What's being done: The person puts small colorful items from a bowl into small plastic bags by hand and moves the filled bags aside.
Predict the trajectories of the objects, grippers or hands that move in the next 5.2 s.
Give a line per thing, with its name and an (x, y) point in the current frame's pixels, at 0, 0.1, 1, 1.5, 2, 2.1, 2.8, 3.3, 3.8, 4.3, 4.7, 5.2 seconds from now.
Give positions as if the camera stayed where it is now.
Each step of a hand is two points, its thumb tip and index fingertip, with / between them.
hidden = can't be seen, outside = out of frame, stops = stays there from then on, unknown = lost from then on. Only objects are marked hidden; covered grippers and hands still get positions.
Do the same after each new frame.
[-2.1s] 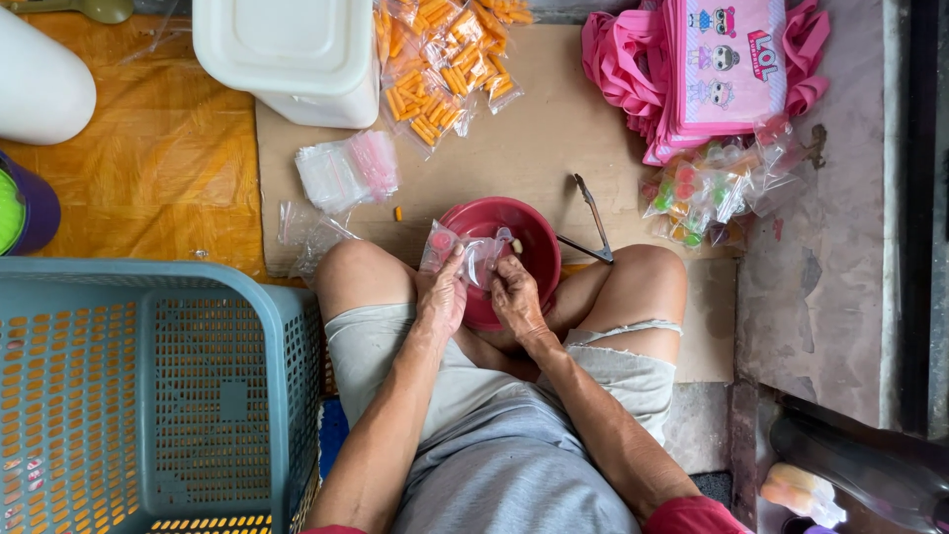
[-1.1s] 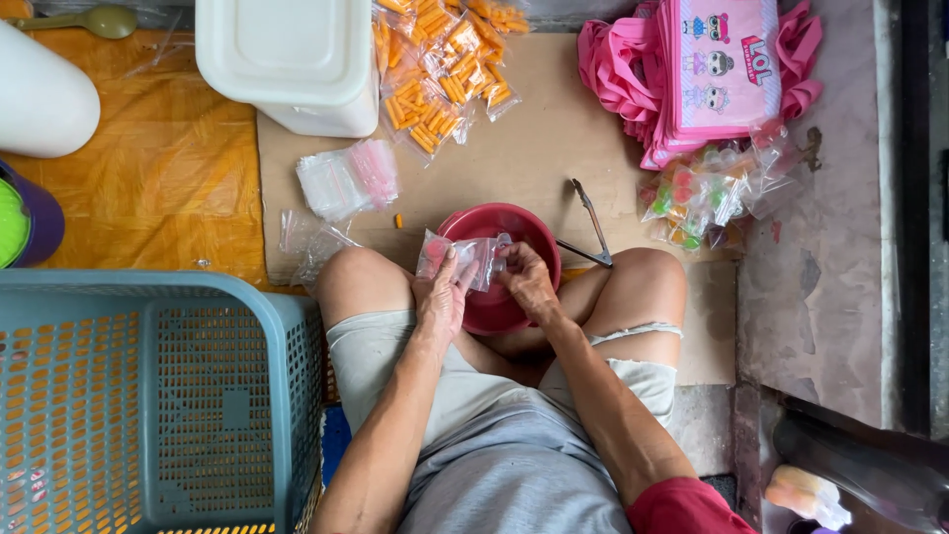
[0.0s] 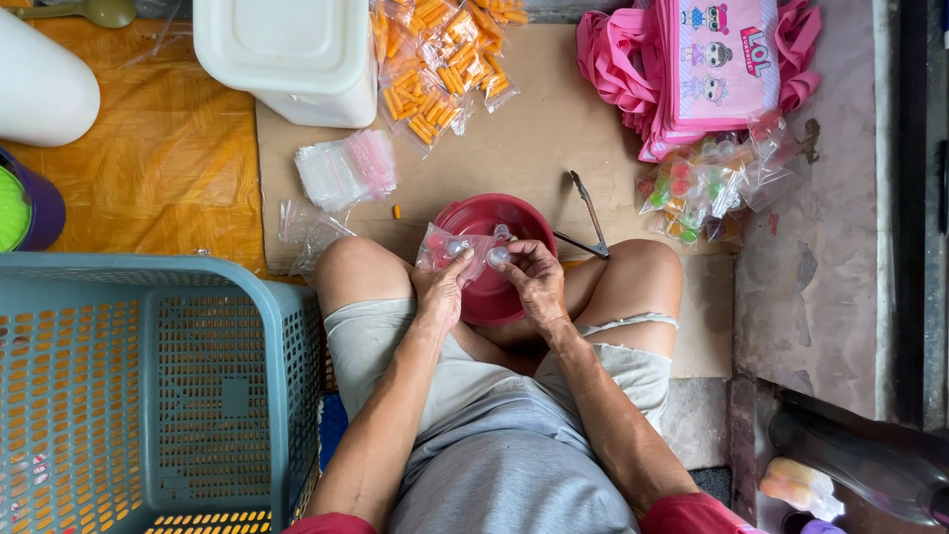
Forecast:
small clear zip bag: (454, 252) (456, 252) (458, 250) (464, 254) (493, 260) (500, 271) (491, 281) stops
left hand: (476, 251)/(449, 238) (478, 251)/(451, 237) (459, 248)/(449, 238) (463, 251)/(452, 237) (468, 256)/(468, 248) (484, 265)/(484, 256) (488, 267)/(491, 266) (492, 270)/(497, 269) (499, 272)/(504, 269) (494, 272)/(499, 271) (494, 274)/(497, 272) (498, 277)/(483, 260)
right hand: (495, 264)/(506, 246) (490, 266)/(502, 248) (482, 267)/(477, 260) (485, 273)/(484, 274) (521, 258)/(514, 262) (523, 260)/(518, 251) (519, 263)/(528, 252) (511, 264)/(524, 250) (506, 267)/(519, 252) (511, 269)/(526, 254) (516, 266)/(529, 254) (504, 279)/(517, 265)

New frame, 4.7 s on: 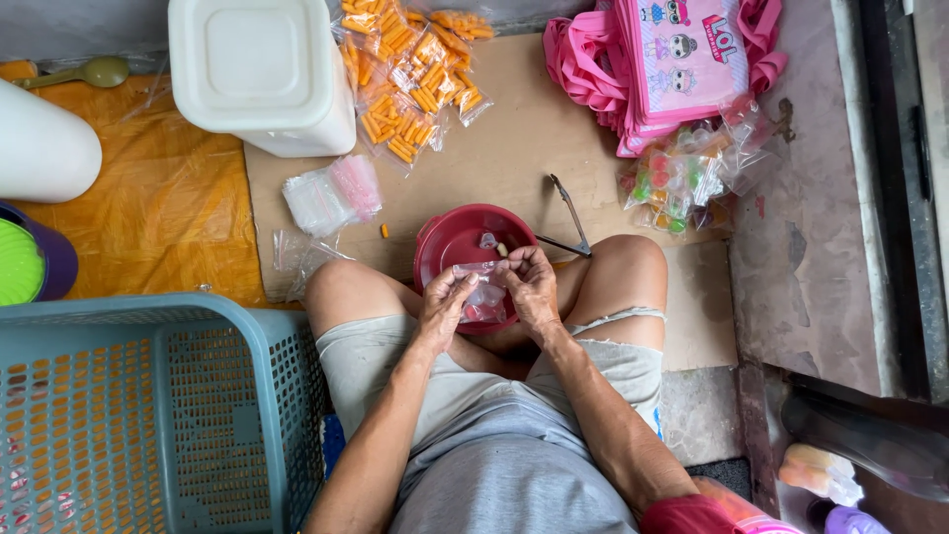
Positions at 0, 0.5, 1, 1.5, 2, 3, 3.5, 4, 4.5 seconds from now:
small clear zip bag: (483, 292) (478, 292) (483, 286) (483, 286) (475, 271) (710, 253) stops
metal tongs: (566, 227) (566, 227) (566, 227) (566, 227) (566, 227) (566, 227) (567, 221) (530, 209) (535, 203)
left hand: (475, 278)/(479, 276) (480, 280)/(464, 265) (468, 279)/(447, 265) (457, 274)/(447, 267) (481, 281)/(476, 268) (463, 274)/(423, 262) (452, 272)/(427, 270) (453, 273)/(428, 266) (447, 283)/(424, 273)
right hand: (499, 268)/(511, 255) (488, 282)/(500, 267) (500, 274)/(517, 266) (506, 273)/(521, 268) (479, 291)/(494, 274) (615, 259)/(633, 238) (575, 246)/(584, 248) (548, 241)/(562, 219) (539, 233)/(559, 217)

